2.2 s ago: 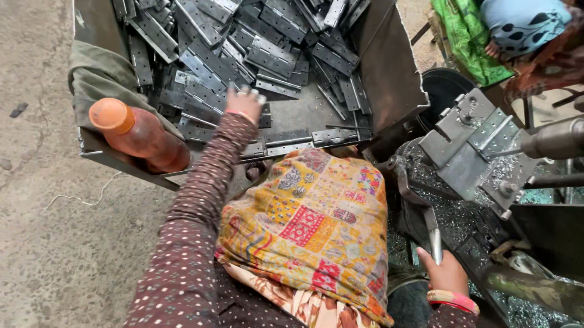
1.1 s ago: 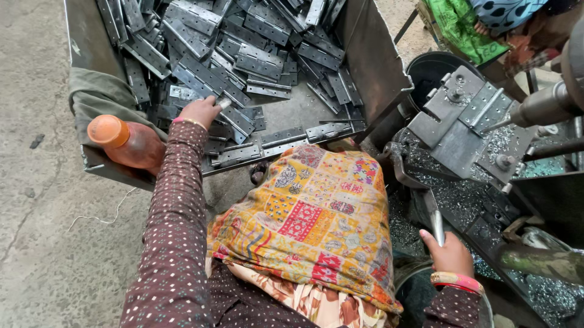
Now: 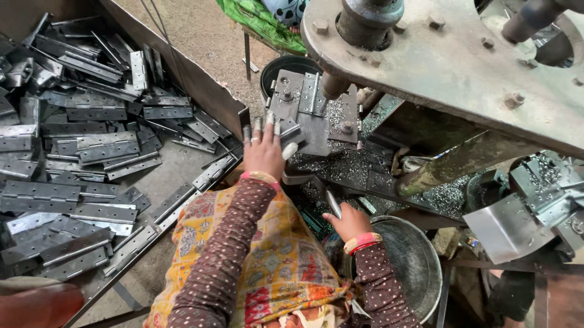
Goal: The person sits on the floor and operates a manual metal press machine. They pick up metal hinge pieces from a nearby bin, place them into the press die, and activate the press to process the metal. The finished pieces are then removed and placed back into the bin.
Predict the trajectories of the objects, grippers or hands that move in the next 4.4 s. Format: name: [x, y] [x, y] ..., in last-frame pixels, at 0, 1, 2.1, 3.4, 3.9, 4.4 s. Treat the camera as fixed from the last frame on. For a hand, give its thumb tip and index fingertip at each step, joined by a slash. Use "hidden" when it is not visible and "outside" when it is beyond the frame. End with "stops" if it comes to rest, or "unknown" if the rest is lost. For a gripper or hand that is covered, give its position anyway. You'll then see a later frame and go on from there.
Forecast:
steel hinge: [281, 136] [308, 123] [307, 112] [309, 96] [315, 157] [298, 131]
left hand: [282, 142]/[275, 126] [303, 155]/[302, 147] [306, 138]/[300, 131] [306, 125]/[303, 126] [314, 176]/[316, 161] [312, 144]/[311, 129]
right hand: [324, 214]/[341, 214] [323, 226]/[336, 225] [321, 228]/[335, 227] [321, 223]/[335, 223] [348, 185]/[364, 177] [347, 185]/[363, 178]

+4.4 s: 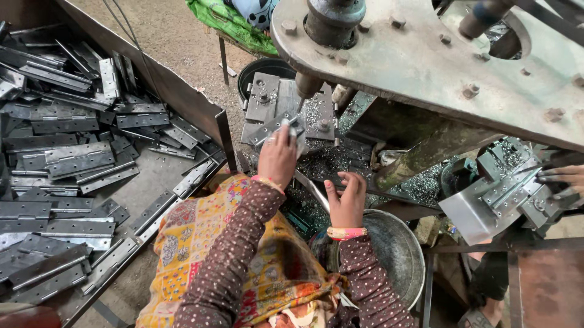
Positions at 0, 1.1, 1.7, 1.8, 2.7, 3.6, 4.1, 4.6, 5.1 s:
metal press lever: [313, 189] [302, 201] [301, 201] [303, 199] [303, 199] [304, 191] [310, 192] [315, 197] [308, 194]
steel hinge: [276, 131] [287, 129] [288, 118] [289, 116] [284, 101] [297, 93] [297, 93] [297, 93] [292, 90]
steel hinge: hidden hidden hidden hidden hidden [88, 220] [101, 186] [268, 129] [289, 129]
left hand: [290, 143]/[289, 128] [283, 154]/[279, 143] [284, 145]/[280, 140] [284, 152]/[281, 145] [284, 128]/[280, 129] [103, 225]/[103, 207] [119, 188]/[98, 178] [290, 143]/[273, 134] [296, 141]/[286, 137]
right hand: [326, 181]/[341, 173] [306, 224]/[319, 220] [305, 224]/[319, 217] [306, 222]/[318, 215] [304, 223]/[322, 214] [315, 212]/[335, 211] [317, 213]/[334, 209] [316, 217]/[332, 213] [310, 219]/[327, 214]

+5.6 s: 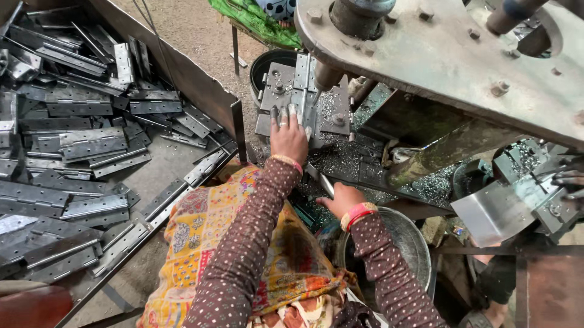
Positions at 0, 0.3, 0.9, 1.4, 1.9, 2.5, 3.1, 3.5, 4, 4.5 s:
metal press lever: [321, 179] [314, 193] [311, 195] [311, 193] [329, 185] [329, 185] [314, 198] [318, 184] stops
steel hinge: [302, 111] [303, 108] [301, 101] [300, 87] [309, 149] [295, 129] [303, 122] [300, 110] [302, 105] [303, 98]
left hand: [301, 133]/[295, 132] [299, 140]/[295, 135] [299, 134]/[297, 130] [295, 120]/[293, 120] [304, 172]/[305, 156] [294, 140]/[289, 124] [303, 140]/[296, 132] [301, 130]/[294, 128] stops
right hand: [319, 201]/[339, 195] [315, 216]/[329, 213] [313, 226]/[329, 219] [311, 222]/[326, 220] [335, 180]/[355, 170] [331, 184]/[348, 176] [314, 223]/[328, 213] [321, 209]/[336, 203] stops

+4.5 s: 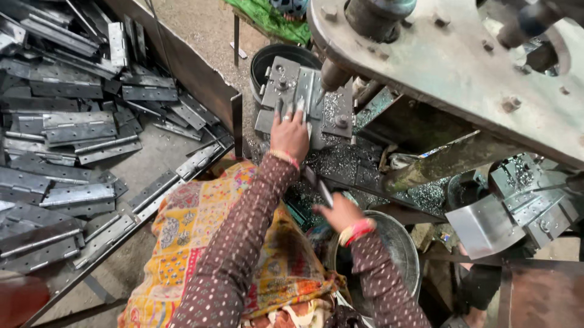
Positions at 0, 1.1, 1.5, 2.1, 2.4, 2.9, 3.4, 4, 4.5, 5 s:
steel hinge: [308, 94] [312, 88] [312, 88] [312, 88] [308, 82] [313, 73] hidden hidden hidden hidden
steel hinge: hidden [65, 208] [101, 176] [309, 134] [307, 125] [309, 112] [312, 105] [314, 94] [312, 104] [336, 163]
left hand: [304, 130]/[302, 125] [86, 196]/[95, 185] [128, 172]/[120, 155] [308, 162]/[301, 150] [301, 143]/[297, 139] [306, 135]/[300, 132] [306, 132]/[304, 130] [306, 122]/[303, 120] [303, 135]/[301, 132] [328, 159]/[329, 151]
right hand: [317, 207]/[335, 204] [320, 209]/[337, 215] [325, 209]/[343, 212] [316, 216]/[336, 211] [313, 220]/[329, 219] [320, 210]/[339, 209] [320, 210]/[339, 208] [321, 210]/[339, 208] [327, 194]/[341, 194] [340, 182]/[358, 175]

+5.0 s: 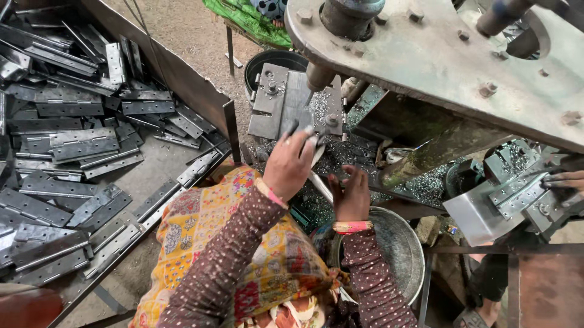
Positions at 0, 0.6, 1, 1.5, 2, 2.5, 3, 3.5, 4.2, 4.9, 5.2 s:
metal press lever: [318, 182] [316, 182] [308, 196] [309, 194] [310, 190] [314, 185] [317, 184] [324, 183] [314, 190] [312, 193] [317, 182]
steel hinge: [306, 150] [293, 129] [295, 120] [294, 108] [294, 100] [296, 86] [298, 91] [298, 91] [298, 91] [297, 83] [301, 85]
steel hinge: hidden hidden hidden hidden hidden hidden [86, 228] [107, 213] [285, 130] [292, 124] [296, 128]
left hand: [313, 152]/[313, 144] [298, 146]/[290, 132] [295, 138]/[290, 131] [296, 130]/[290, 126] [296, 130]/[292, 125] [296, 118]/[292, 118] [216, 148]/[215, 135] [112, 201]/[115, 188] [297, 143]/[289, 130] [297, 149]/[293, 144] [295, 150]/[293, 141]
right hand: [328, 174]/[347, 167] [323, 178]/[338, 173] [310, 220]/[324, 209] [312, 219]/[325, 215] [310, 217]/[326, 209] [313, 211]/[331, 206] [323, 210]/[341, 208] [330, 209]/[347, 211] [315, 213]/[333, 211] [312, 220]/[329, 217] [316, 206]/[337, 201]

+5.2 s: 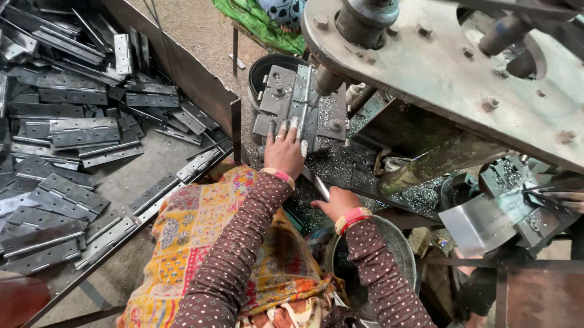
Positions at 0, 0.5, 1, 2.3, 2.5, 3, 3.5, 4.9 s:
metal press lever: [316, 181] [319, 188] [315, 198] [314, 183] [323, 186] [323, 186] [315, 186] [308, 195]
steel hinge: [301, 125] [301, 123] [304, 116] [301, 127] [308, 152] [293, 123] [301, 122] [301, 97]
left hand: [297, 147]/[295, 139] [299, 148]/[296, 134] [299, 143]/[298, 133] [305, 156]/[297, 143] [300, 170]/[299, 155] [309, 141]/[306, 129] [298, 151]/[294, 140] [301, 135]/[299, 128]
right hand: [314, 205]/[333, 201] [317, 209]/[334, 205] [312, 222]/[330, 218] [320, 187]/[337, 180] [326, 182]/[345, 174] [330, 180]/[349, 173] [313, 199]/[333, 189] [306, 219]/[321, 216]

